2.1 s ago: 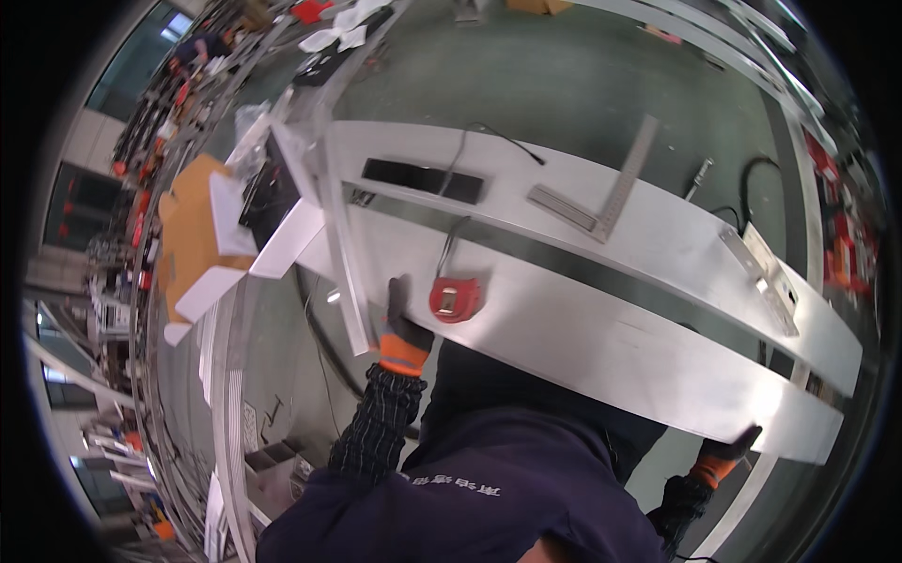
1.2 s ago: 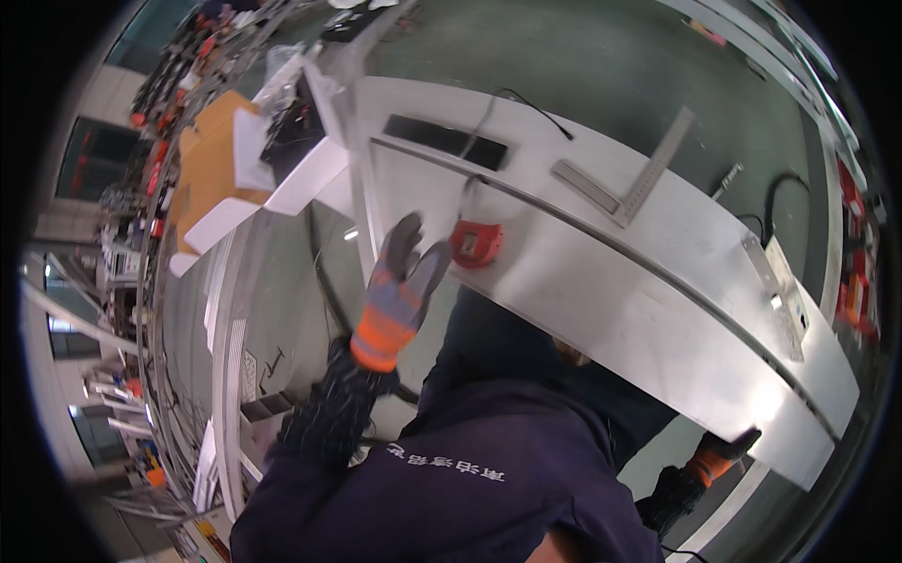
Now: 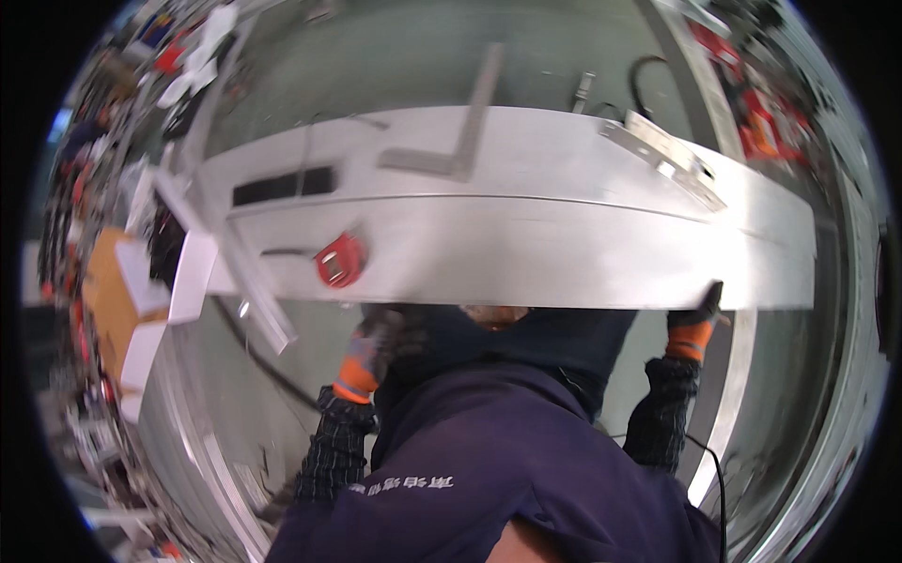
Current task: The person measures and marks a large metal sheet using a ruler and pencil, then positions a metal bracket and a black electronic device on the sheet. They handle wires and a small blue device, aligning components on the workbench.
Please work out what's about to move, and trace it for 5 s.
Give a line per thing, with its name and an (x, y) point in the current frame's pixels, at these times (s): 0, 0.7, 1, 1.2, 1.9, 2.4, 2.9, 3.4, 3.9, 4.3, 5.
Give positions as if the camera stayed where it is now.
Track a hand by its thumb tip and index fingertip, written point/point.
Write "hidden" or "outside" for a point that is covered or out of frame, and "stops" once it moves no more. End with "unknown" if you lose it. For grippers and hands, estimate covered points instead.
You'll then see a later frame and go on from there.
long aluminium plank: (514, 253) (534, 242) (518, 236) (519, 230) (718, 271) stops
steel try square: (474, 127) (474, 127) (474, 127) (474, 127) (472, 125) (570, 82) (780, 255) (845, 281) (824, 249) (816, 242) (811, 240)
wooden pencil: (723, 318) (720, 311) (722, 308) (721, 295) (733, 311) (744, 329) (755, 300) hidden hidden hidden hidden
left hand: (383, 318)/(397, 307) (367, 294)/(377, 278) (441, 295)/(411, 237) (467, 241)/(434, 187) (458, 189)/(440, 147) (512, 136)/(529, 130) (726, 260)/(725, 249) (541, 190)/(540, 148) (526, 202)/(518, 158) (507, 209)/(487, 158) (434, 122)/(424, 118)
right hand: (718, 286)/(698, 270) (710, 280)/(697, 263) (721, 275)/(703, 256) (708, 266)/(704, 254) (718, 297)/(696, 281) (747, 291)/(742, 271) (741, 273)/(750, 251) (829, 258)/(826, 261) (810, 239)/(805, 247) (803, 239)/(799, 240) (798, 236)/(793, 242)

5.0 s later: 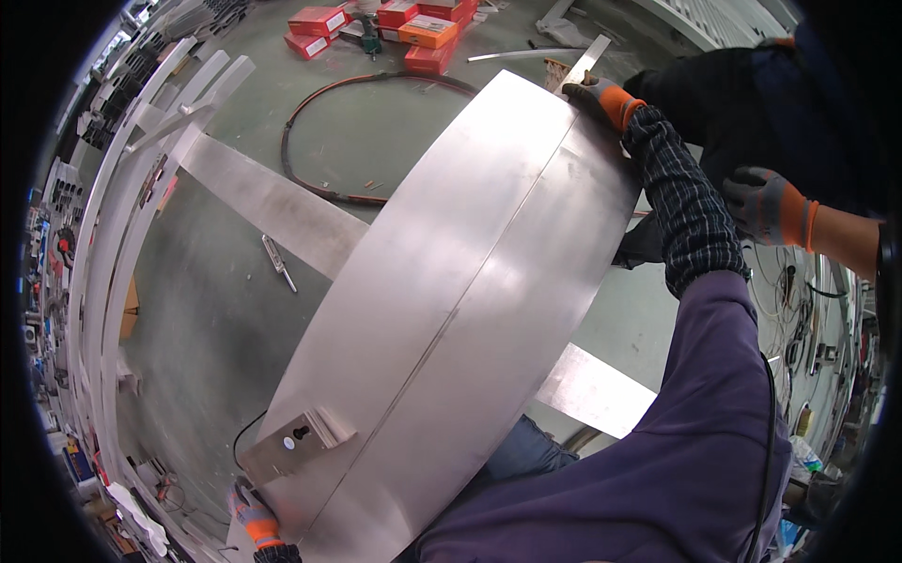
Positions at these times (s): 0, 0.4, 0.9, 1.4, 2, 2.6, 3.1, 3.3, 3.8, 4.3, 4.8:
steel try square: (584, 65) (590, 64) (586, 64) (585, 64) (589, 64) (584, 64) (596, 56) (609, 49) (404, 466) outside (296, 534)
wooden pencil: hidden hidden hidden hidden hidden hidden hidden hidden (496, 457) outside outside
right hand: (565, 86)/(569, 95) (573, 85)/(586, 92) (568, 84)/(579, 96) (562, 86)/(580, 99) (563, 87)/(577, 94) (562, 91)/(577, 99) (575, 83)/(590, 93) (599, 96)/(598, 90) (449, 463)/(446, 455) (399, 560)/(384, 552) outside

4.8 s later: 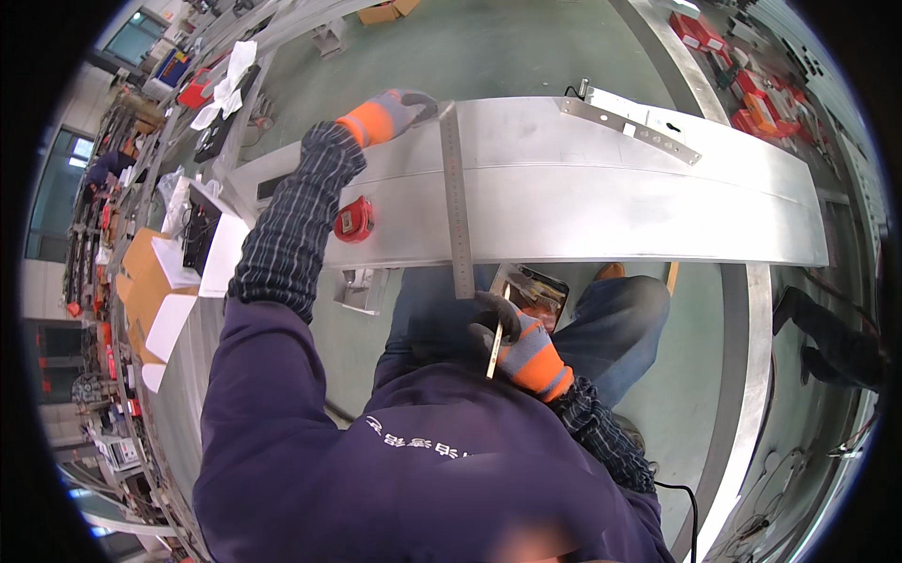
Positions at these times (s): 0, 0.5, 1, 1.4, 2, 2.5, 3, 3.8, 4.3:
steel try square: (455, 183) (486, 170) (478, 178) (477, 174) (485, 172) (485, 176) (481, 177) (487, 171) (492, 171)
wooden pencil: (498, 338) (521, 263) (517, 248) (517, 248) (507, 252) (502, 250) (500, 249) (511, 143) (505, 122)
left hand: (423, 107)/(425, 104) (458, 100)/(455, 90) (452, 109)/(445, 95) (450, 107)/(446, 93) (456, 110)/(452, 92) (447, 111)/(445, 93) (447, 110)/(443, 92) (452, 106)/(448, 93) (459, 105)/(452, 94)
right hand: (477, 333)/(481, 301) (500, 253)/(504, 227) (498, 245)/(500, 221) (492, 253)/(501, 221) (488, 249)/(486, 227) (486, 248)/(480, 229) (484, 246)/(481, 229) (492, 134)/(493, 125) (484, 115)/(489, 110)

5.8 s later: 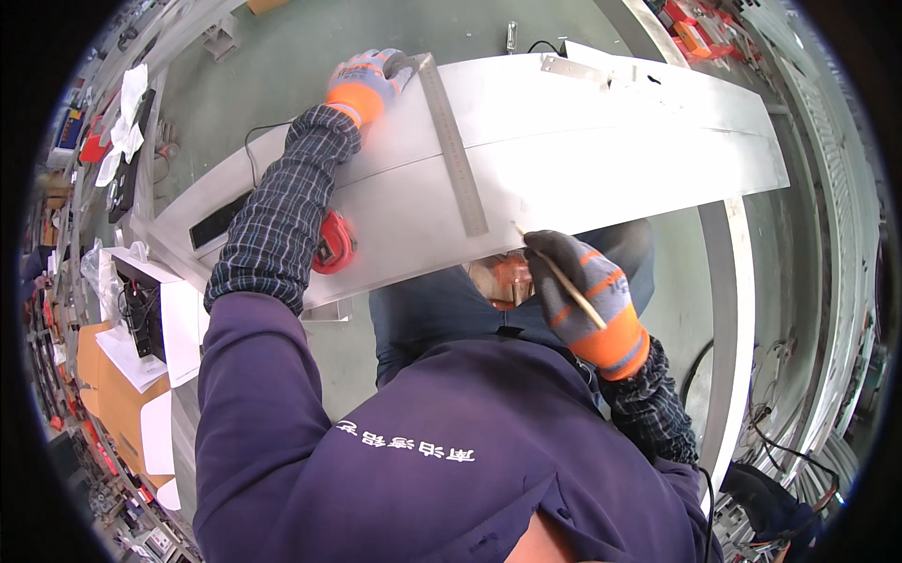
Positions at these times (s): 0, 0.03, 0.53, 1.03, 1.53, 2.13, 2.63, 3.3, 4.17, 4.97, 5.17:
long aluminium plank: (500, 194) (500, 194) (500, 194) (500, 194) (500, 194) (500, 194) (500, 194) (500, 194) (500, 194) (447, 208) (441, 211)
steel try square: (448, 134) (447, 130) (443, 72) (711, 99) (728, 116) (722, 125) stops
wooden pencil: (564, 279) (572, 274) (577, 241) hidden hidden hidden hidden hidden hidden hidden hidden
open cardboard box with lock parts: (141, 338) (141, 338) (141, 338) (141, 338) (141, 338) (141, 338) (128, 350) (237, 478) (321, 423) (341, 422) (341, 422)
left hand: (402, 66)/(385, 48) (400, 65)/(381, 48) (337, 60)/(336, 40) (414, 239)/(402, 196) (332, 322)/(348, 305) (185, 367)/(201, 357) (158, 365)/(168, 350) (306, 479)/(302, 459) (379, 402)/(375, 400) (219, 320)/(239, 283) (228, 312)/(235, 290)
right hand: (537, 267)/(529, 240) (548, 263)/(539, 235) (552, 198)/(587, 132) (719, 165)/(724, 151) (739, 157)/(748, 144) (705, 209)/(707, 197) (686, 185)/(686, 171) (680, 163)/(676, 153) (663, 166)/(671, 139) (681, 174)/(681, 161) (675, 182)/(678, 166)

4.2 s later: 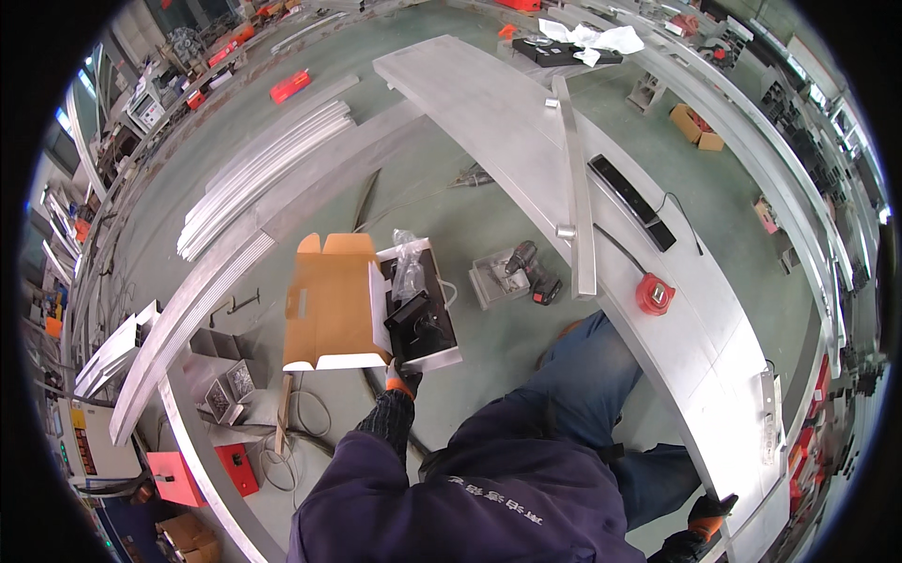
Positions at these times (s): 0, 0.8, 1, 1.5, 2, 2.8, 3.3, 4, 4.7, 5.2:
long aluminium plank: (684, 349) (670, 365) (666, 361) (666, 378) (671, 374) (670, 390) stops
wooden pencil: hidden hidden hidden hidden hidden (681, 560) outside (765, 475) (771, 482) (729, 400)
open cardboard box with lock parts: (383, 303) (644, 356) stops
metal mortise lock body with cable: (771, 415) (771, 415) (771, 415) (771, 415) (771, 415) (771, 415) (771, 415) (778, 416) (785, 413) (710, 335)
left hand: (416, 359)/(407, 353) (530, 190)/(555, 205) (528, 196)/(543, 200) (508, 206)/(521, 210) (507, 196)/(522, 209) (483, 201)/(497, 207) (460, 169)/(451, 139) (706, 368)/(722, 335) (752, 366)/(760, 357) (666, 298)/(674, 284)
right hand: (710, 495)/(730, 488) (714, 508)/(719, 505) (707, 508)/(716, 504) (698, 521)/(706, 518) (709, 527)/(703, 509) (700, 532)/(692, 517) outside/(715, 560) (764, 468)/(766, 462) (773, 468)/(777, 463) (721, 397)/(726, 391)

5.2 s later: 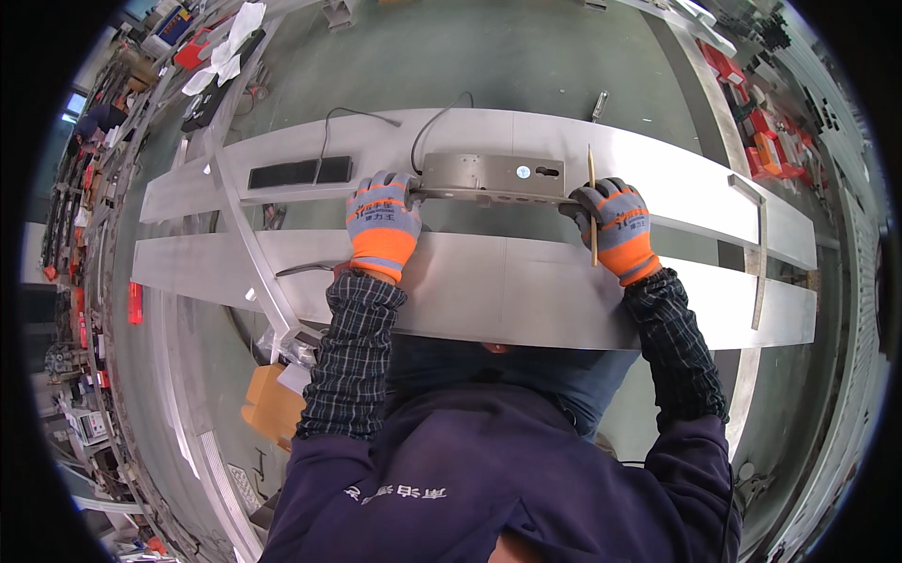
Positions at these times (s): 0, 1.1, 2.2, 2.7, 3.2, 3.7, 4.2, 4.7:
wooden pencil: (592, 207) (585, 209) (563, 212) (571, 213) (575, 216) (576, 212) (578, 201) (603, 187)
metal mortise lock body with cable: (493, 177) (481, 179) (469, 181) (473, 181) (474, 180) (475, 179) (473, 172) (473, 168)
left hand: (409, 203)/(404, 183) (425, 186)/(436, 193) (400, 190)/(416, 197) (406, 193)/(418, 200) (408, 190)/(420, 200) (410, 192)/(422, 201) (416, 192)/(431, 190) (490, 251)/(473, 219)
right hand: (579, 214)/(578, 203) (568, 225)/(568, 201) (551, 228)/(547, 205) (560, 227)/(558, 207) (563, 244)/(557, 207) (559, 235)/(556, 207) (555, 215)/(558, 193) (593, 181)/(587, 157)

